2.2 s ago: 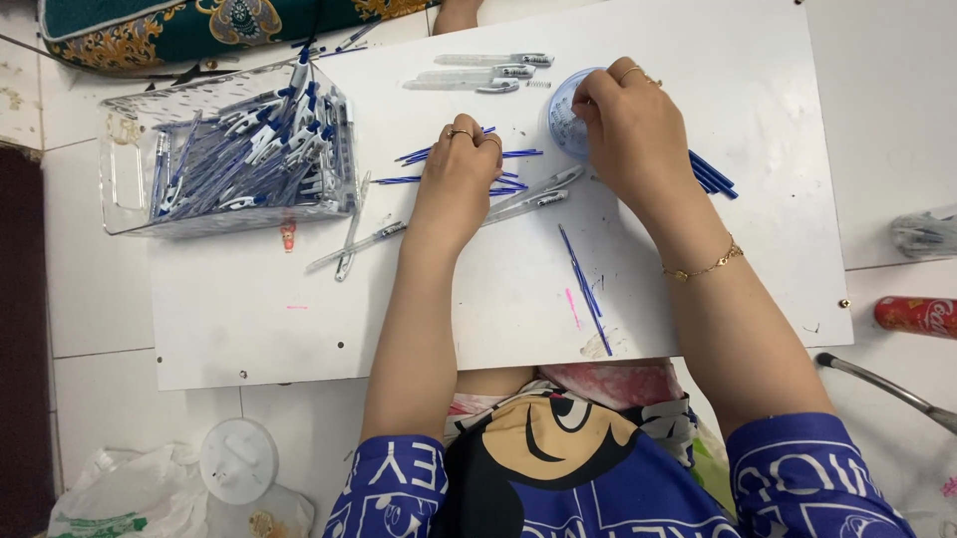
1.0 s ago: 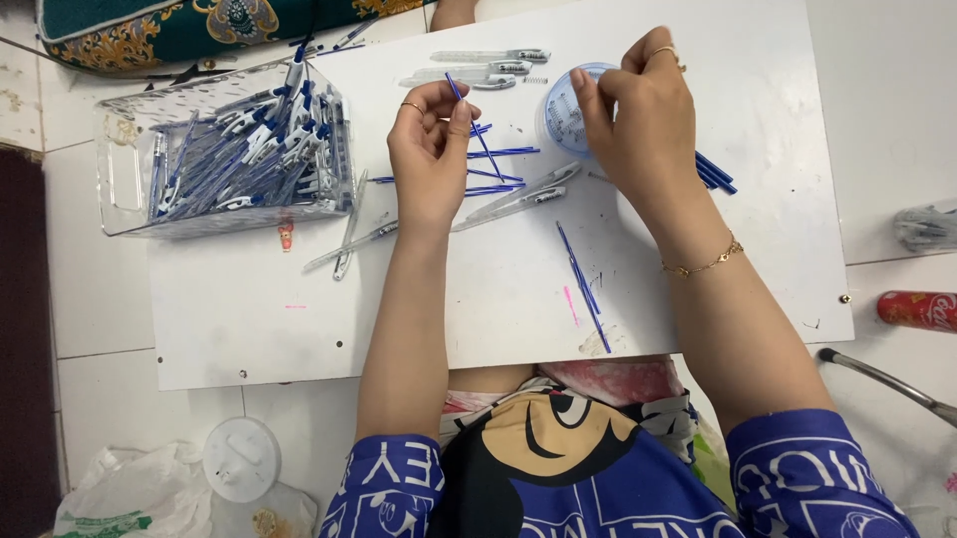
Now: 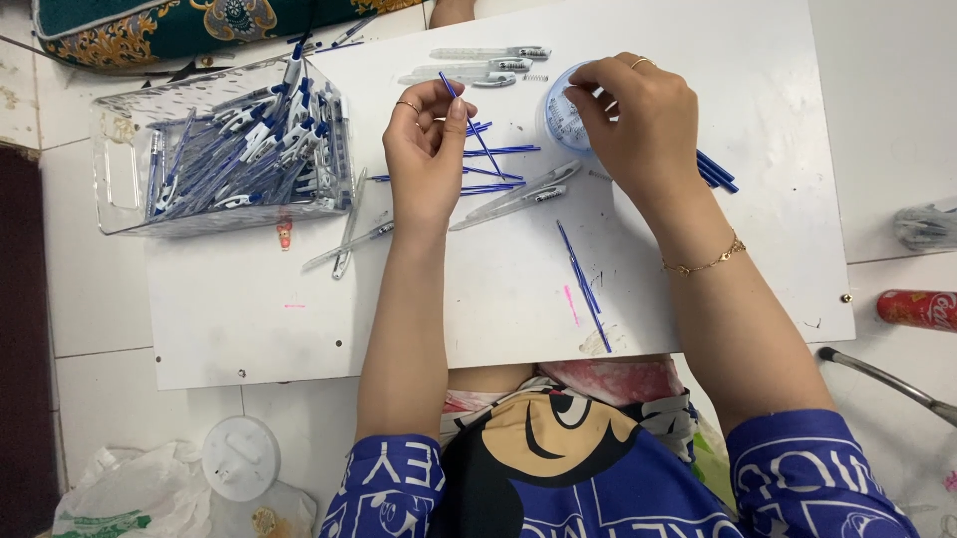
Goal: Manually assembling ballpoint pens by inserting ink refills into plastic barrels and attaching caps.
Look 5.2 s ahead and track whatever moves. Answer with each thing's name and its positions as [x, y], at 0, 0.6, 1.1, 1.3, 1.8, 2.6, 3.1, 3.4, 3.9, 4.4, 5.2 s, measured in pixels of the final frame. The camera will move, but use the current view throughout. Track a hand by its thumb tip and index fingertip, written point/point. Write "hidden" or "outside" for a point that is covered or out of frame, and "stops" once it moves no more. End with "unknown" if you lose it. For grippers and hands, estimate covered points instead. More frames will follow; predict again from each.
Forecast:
blue ink refill: [471, 126] [470, 126] [472, 128] [475, 123] [480, 115] [472, 110] [479, 112] [472, 109] [494, 115] [566, 48] hidden
bunch of dark blue plastic tubes: [713, 172] [713, 172] [713, 172] [713, 172] [713, 172] [713, 172] [713, 172] [713, 172] [713, 172] [713, 172] [680, 164]
small metal spring: [600, 175] [600, 175] [598, 176] [598, 176] [530, 161] [529, 145] [530, 142] [530, 142] hidden hidden hidden
left hand: [463, 107]/[458, 87] [461, 106]/[456, 89] [463, 108]/[458, 91] [467, 106]/[461, 88] [468, 102]/[455, 80] [460, 100]/[441, 81] [466, 104]/[449, 85] [458, 103]/[441, 85] [513, 127]/[510, 117] [545, 171]/[552, 149] [696, 248]/[725, 205]
right hand: [576, 89]/[575, 81] [570, 90]/[571, 83] [601, 189]/[607, 172] [612, 166]/[615, 177] [539, 175]/[536, 165] [535, 159]/[533, 147] [534, 155]/[534, 142] [537, 156]/[535, 142] [540, 147]/[535, 135] [569, 87]/[573, 51] [684, 14]/outside

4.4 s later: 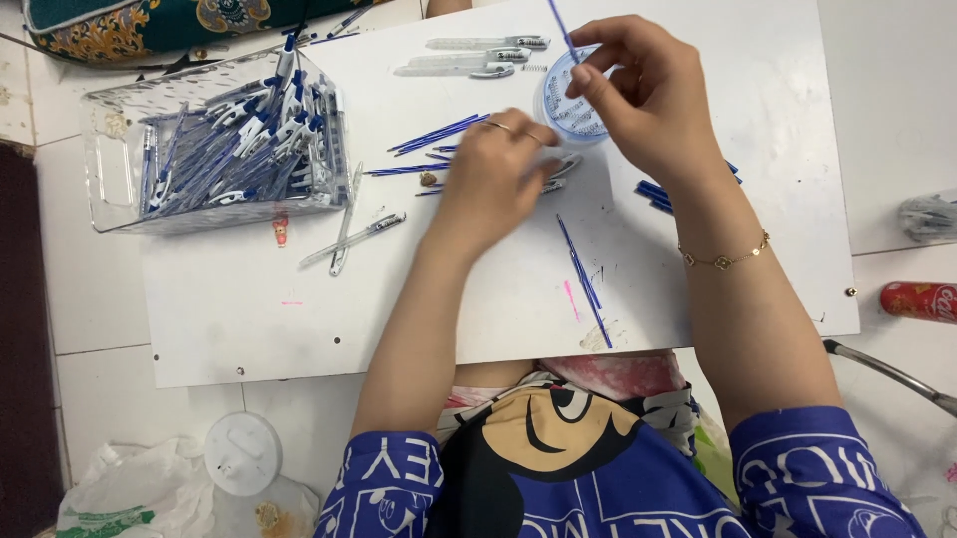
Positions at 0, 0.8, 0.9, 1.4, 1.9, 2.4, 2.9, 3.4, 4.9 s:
blue ink refill: [565, 33] hidden hidden hidden hidden [650, 9] [636, 6] [601, 33] [577, 82]
dark blue plastic tube: hidden hidden hidden hidden hidden hidden hidden [513, 120] [478, 100]
bunch of dark blue plastic tubes: [658, 194] [681, 152] [674, 151] [613, 171] [602, 169] [609, 170] [609, 165] [587, 160] [587, 160]
pair of blue ink refills: [585, 279] [585, 279] [585, 279] [573, 282] [546, 244] stops
left hand: [545, 161]/[552, 139] [699, 238]/[728, 194] [682, 239]/[719, 187] [583, 202]/[616, 152] [572, 178]/[581, 173] [576, 178]/[588, 176] [581, 199]/[603, 188] [516, 128]/[507, 104] [467, 104]/[465, 86]
right hand: [568, 74]/[572, 36] outside [679, 6]/outside [652, 14]/outside outside/[670, 1] [669, 19]/[673, 10] [676, 24]/[671, 13] [653, 41]/[654, 34] [601, 81]/[604, 73]

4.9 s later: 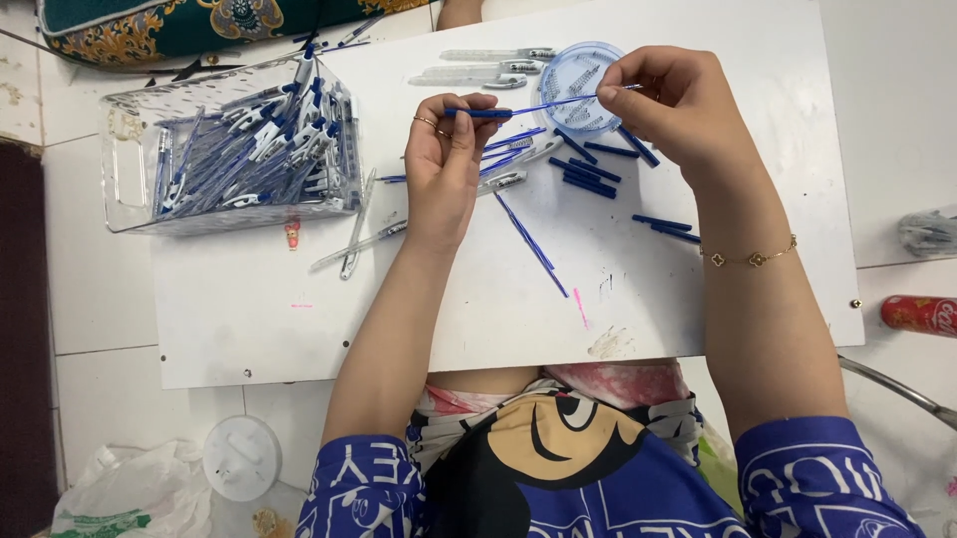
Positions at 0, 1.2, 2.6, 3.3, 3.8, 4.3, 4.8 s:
blue ink refill: [576, 99] [494, 52] [489, 45] [598, 89] [582, 102] hidden hidden
dark blue plastic tube: [478, 114] [471, 109] [459, 123] [528, 146] [523, 148] [509, 157] hidden
clear pen barrel with white clip: [498, 182] [498, 182] [642, 38] [688, 21] [642, 43] [580, 96] hidden
left hand: [468, 117]/[467, 100] [473, 123]/[475, 122] [471, 132]/[456, 114] [530, 157]/[527, 139] [528, 156]/[525, 137] [524, 157]/[508, 127] [479, 139]/[473, 111]
right hand: [599, 98]/[601, 90] [525, 175]/[527, 167] [631, 61]/[641, 47] [715, 14]/[692, 14] [653, 42]/[645, 53] [541, 142]/[556, 139] [569, 102]/[545, 125]

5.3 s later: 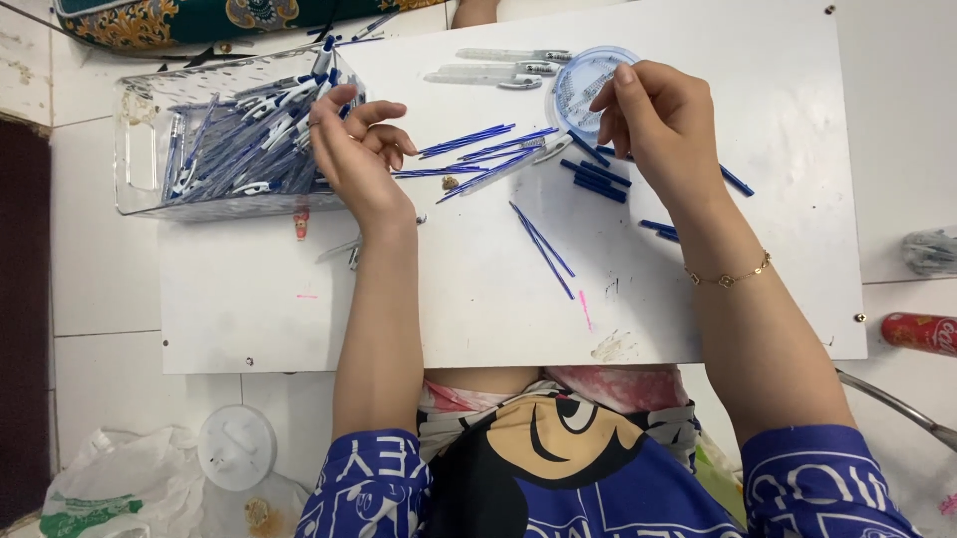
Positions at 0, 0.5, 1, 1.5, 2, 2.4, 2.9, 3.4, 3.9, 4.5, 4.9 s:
blue ink refill: hidden hidden hidden [521, 166] [594, 113] [586, 133] [588, 122] [572, 132] [594, 89] [594, 69] [594, 68]
pair of blue ink refills: [543, 248] [543, 248] [543, 248] [543, 248] [543, 248] [543, 248] [543, 248] [543, 248] [543, 248] [554, 224] [552, 219]
left hand: [310, 110]/[353, 87] [500, 158]/[499, 143] [497, 153]/[499, 154] [495, 153]/[500, 145] [529, 163]/[518, 154] [520, 164]/[520, 158] [522, 148]/[517, 150] [524, 149]/[521, 150] [528, 159]/[526, 145] [547, 230]/[539, 218] [583, 199]/[593, 171]
right hand: [616, 70]/[597, 107] [607, 116]/[592, 100] [591, 117]/[587, 110] [562, 153]/[545, 144] [647, 85]/[630, 86] [637, 102]/[622, 104] [641, 94]/[627, 94] [625, 112]/[608, 109] [652, 74]/[635, 78] [667, 69]/[640, 75] [652, 76]/[634, 78]

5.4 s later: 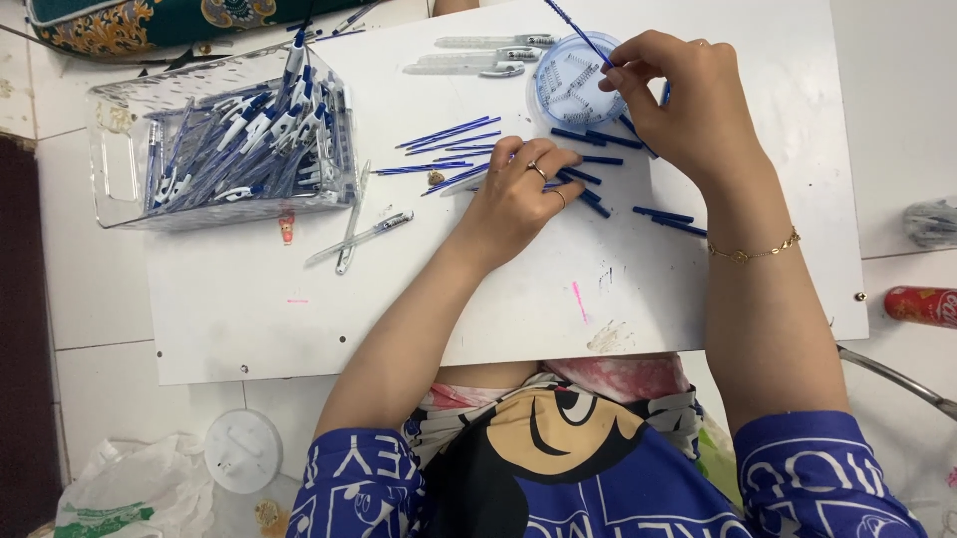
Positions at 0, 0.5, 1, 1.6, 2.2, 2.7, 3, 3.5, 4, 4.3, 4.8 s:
blue ink refill: [579, 31] [562, 44] [522, 55] [508, 69] [514, 73] [511, 73] [485, 73] [453, 66] [497, 80] [559, 34] [561, 33]
dark blue plastic tube: hidden [521, 141] [529, 149] [519, 143] [501, 179] [506, 176] [488, 158] [485, 145] [509, 128] [550, 83] [566, 69]
pair of blue ink refills: [520, 205] [502, 193] stops
left hand: [568, 193]/[578, 189] [530, 145]/[534, 131] [544, 158]/[530, 150] [534, 154]/[496, 112] [515, 145]/[484, 111] [516, 144]/[508, 113] [488, 122]/[485, 109] [482, 122]/[470, 109] [515, 141]/[503, 123] [467, 117]/[483, 97] [464, 115]/[465, 121]
right hand: [617, 73]/[612, 64] [597, 84]/[596, 76] [535, 117]/[528, 103] [520, 132]/[513, 123] [520, 132]/[513, 132] [510, 146]/[501, 142] [509, 153]/[508, 103] [497, 164]/[499, 148] [513, 150]/[508, 144] [540, 108]/[540, 97] [562, 90]/[561, 81]

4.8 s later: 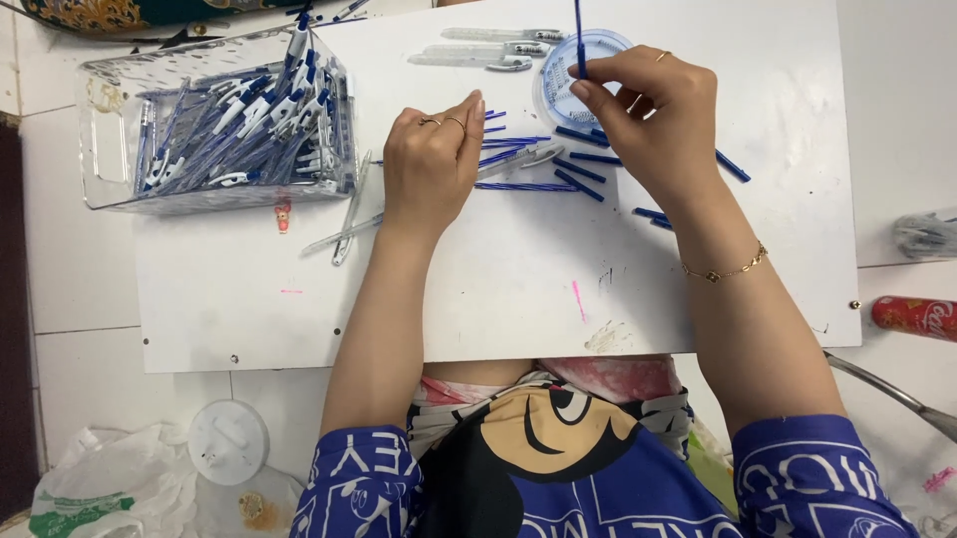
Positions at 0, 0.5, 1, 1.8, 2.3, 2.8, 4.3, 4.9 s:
blue ink refill: [579, 25] [553, 28] [557, 58] [545, 65] [536, 82] hidden hidden hidden
dark blue plastic tube: [582, 63] [574, 75] [589, 76] [606, 65] [589, 77] [557, 116] hidden hidden
clear pen barrel with white clip: [513, 163] [531, 156] [445, 95] [433, 88] [454, 95] [505, 119] [507, 120] hidden
left hand: [475, 105]/[474, 112] [518, 164]/[518, 152] [451, 93]/[448, 84] [430, 84]/[432, 76] [446, 89]/[458, 85] [505, 119]/[511, 116] [505, 111]/[517, 113] [283, 118]/[262, 61]
right hand: [576, 85]/[576, 75] [575, 91]/[577, 82] [594, 86]/[592, 74] [628, 48]/[626, 59] [618, 51]/[617, 72] [566, 109]/[564, 111] [524, 188]/[520, 100] [604, 85]/[587, 64]

